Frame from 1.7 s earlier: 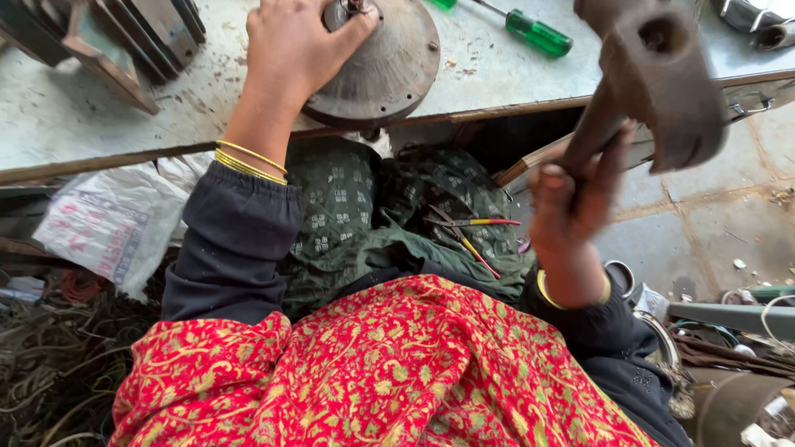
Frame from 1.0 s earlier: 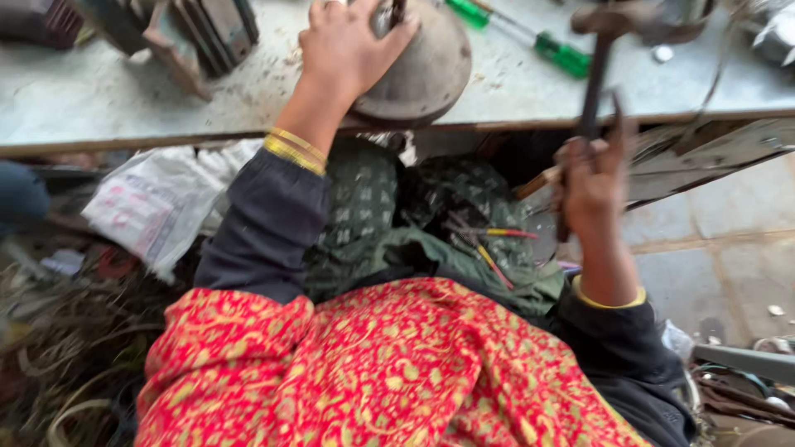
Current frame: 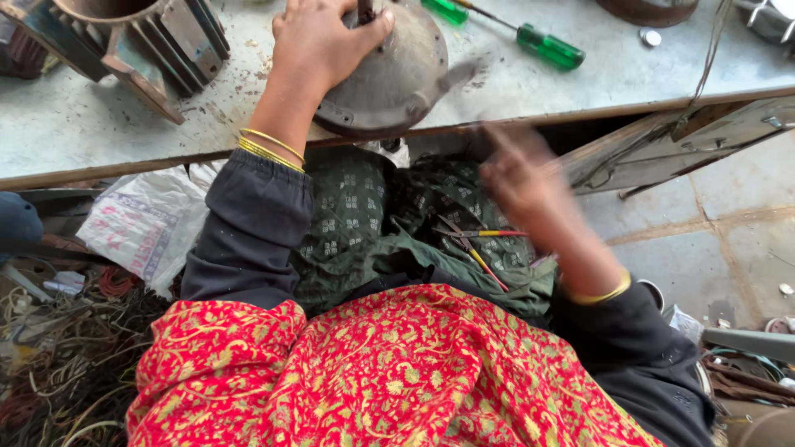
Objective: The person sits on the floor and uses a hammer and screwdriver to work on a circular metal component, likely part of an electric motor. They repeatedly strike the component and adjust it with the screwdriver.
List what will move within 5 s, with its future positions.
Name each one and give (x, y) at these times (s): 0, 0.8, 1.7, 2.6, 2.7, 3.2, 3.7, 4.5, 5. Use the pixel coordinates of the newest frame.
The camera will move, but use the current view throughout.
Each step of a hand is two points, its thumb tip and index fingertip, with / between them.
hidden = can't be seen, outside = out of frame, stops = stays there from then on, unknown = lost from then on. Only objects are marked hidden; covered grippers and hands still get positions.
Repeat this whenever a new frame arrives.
claw hammer: (475, 106) (577, 91) (429, 194) (497, 202) (457, 186) (470, 122) (467, 121) (478, 140) (503, 144)
round metal fan motor with shaft: (378, 65) hidden (380, 62) (374, 60) (377, 62) (370, 52) (371, 50) (363, 50) (360, 58)
right hand: (522, 166)/(522, 136) (543, 162)/(543, 149) (475, 230)/(473, 187) (511, 214)/(504, 189) (502, 216)/(496, 193) (499, 195)/(503, 151) (499, 185)/(506, 148) (500, 206)/(514, 167) (506, 213)/(525, 158)

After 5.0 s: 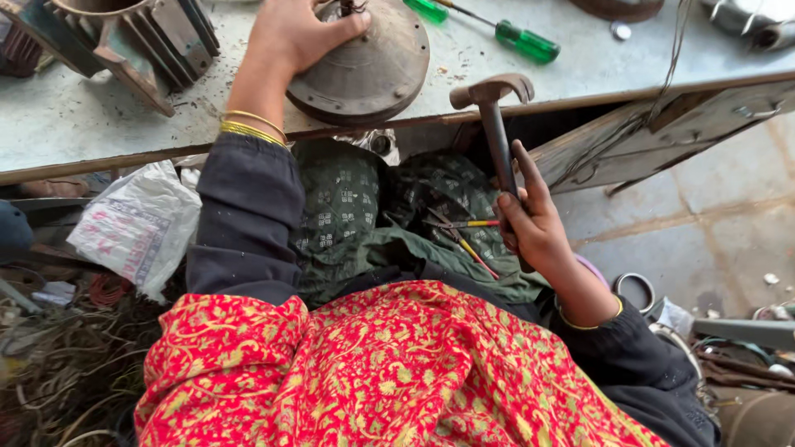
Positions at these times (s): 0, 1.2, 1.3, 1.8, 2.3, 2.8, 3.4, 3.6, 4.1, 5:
claw hammer: (497, 139) (713, 109) (692, 101) (665, 102) (637, 101) (532, 125) (441, 69) (681, 88) outside (457, 41)
round metal fan motor with shaft: (358, 55) (376, 69) (376, 63) (381, 68) (378, 35) (319, 16) (358, 22) (361, 31) (360, 24) (346, 19)
left hand: (366, 26)/outside (383, 39)/(373, 9) (383, 37)/(373, 11) (379, 19)/(375, 18) (322, 4)/(342, 14) (224, 9)/(262, 9) (275, 2)/(303, 8) (280, 2)/(308, 9) (271, 2)/(299, 7) (251, 12)/(287, 9)
right hand: (500, 206)/(519, 153) (626, 182)/(692, 149) (632, 186)/(691, 148) (622, 179)/(672, 132) (608, 188)/(655, 132) (538, 200)/(560, 139) (479, 159)/(495, 117) (554, 155)/(566, 132) (558, 127)/(581, 93) (436, 134)/(468, 73)

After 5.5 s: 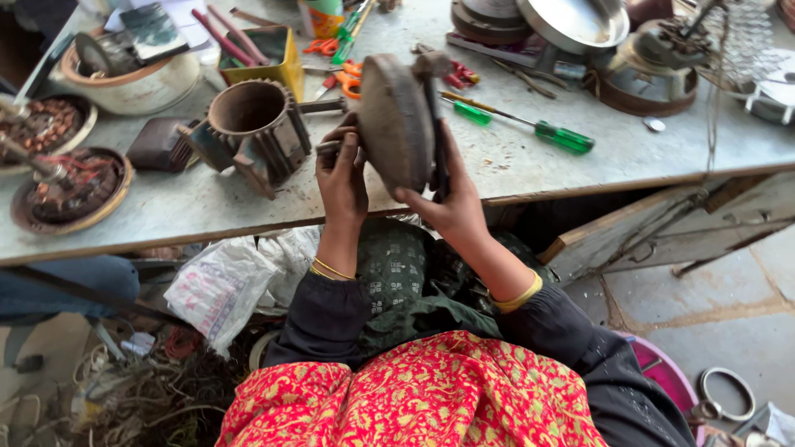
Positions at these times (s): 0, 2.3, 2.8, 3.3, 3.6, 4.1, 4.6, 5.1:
claw hammer: (436, 118) (415, 177) (427, 190) (510, 188) (507, 191) (496, 199) (480, 204) (488, 218)
round metal fan motor with shaft: (395, 127) hidden hidden hidden (348, 121) (343, 131) (349, 119) (345, 132)
right hand: (399, 194)/(446, 124) (446, 230)/(454, 186) (443, 243)/(453, 199) (500, 239)/(523, 198) (497, 241)/(521, 197) (488, 247)/(508, 202) (473, 254)/(492, 206) (478, 265)/(496, 218)

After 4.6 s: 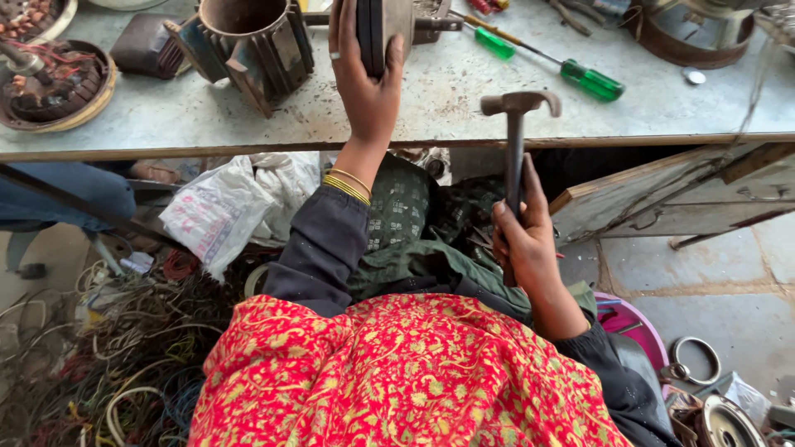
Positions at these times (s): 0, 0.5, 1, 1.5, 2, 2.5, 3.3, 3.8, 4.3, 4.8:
claw hammer: (514, 155) (519, 173) (507, 157) (477, 43) outside (524, 87) (572, 107) (772, 130) (678, 115) (525, 101)
round metal fan motor with shaft: (379, 25) (374, 41) (370, 50) (360, 43) (352, 66) (411, 38) (388, 48) (374, 46) (391, 48) (392, 35)
left hand: (398, 40)/(351, 1) (396, 76)/(335, 27) (377, 79)/(330, 18) (356, 83)/(302, 23) (340, 94)/(282, 39) (372, 10)/outside outside outside outside outside
right hand: (495, 211)/(527, 160) (498, 223)/(528, 173) (513, 215)/(532, 182) (516, 119)/(533, 74) (555, 62)/outside (513, 173)/(539, 110) (556, 176)/(568, 142) (663, 163)/(611, 171) (593, 182)/(664, 147) (482, 175)/(511, 140)

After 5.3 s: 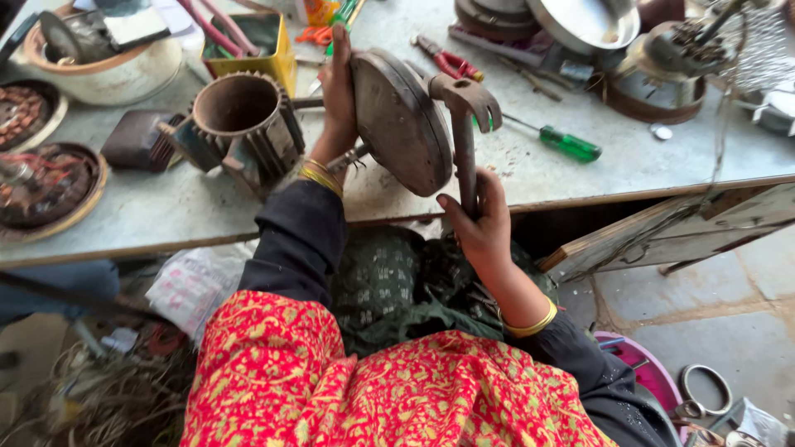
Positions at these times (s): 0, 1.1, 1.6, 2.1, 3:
claw hammer: (463, 143) (693, 242) (690, 211) (511, 188) (497, 214)
round metal fan motor with shaft: (399, 122) (387, 88) (382, 88) (377, 87) (395, 132)
left hand: (338, 30)/(362, 40) outside/(387, 22) unknown
right hand: (441, 186)/(462, 158) (540, 243)/(530, 228) (575, 243)/(541, 230) (509, 236)/(529, 192) (511, 260)/(531, 213)

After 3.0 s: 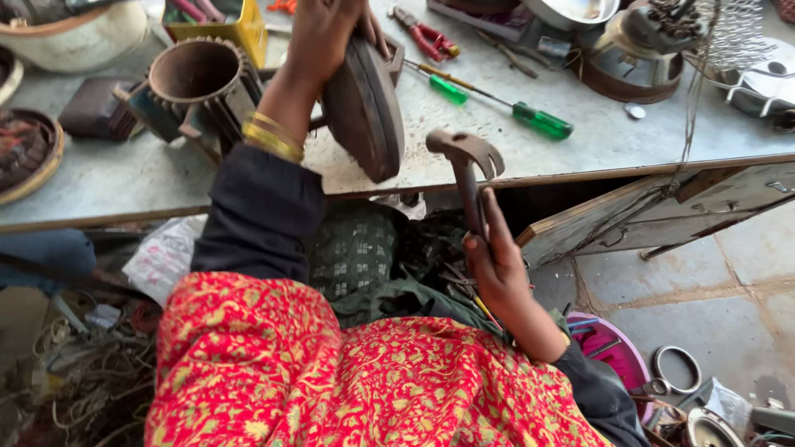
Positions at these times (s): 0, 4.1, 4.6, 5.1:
claw hammer: (468, 192) (383, 150) (427, 165) (518, 182)
round metal fan motor with shaft: (363, 107) hidden hidden (381, 61)
right hand: (481, 240)/(501, 192) (414, 195)/(419, 149) (437, 210)/(453, 165) (502, 223)/(529, 180)

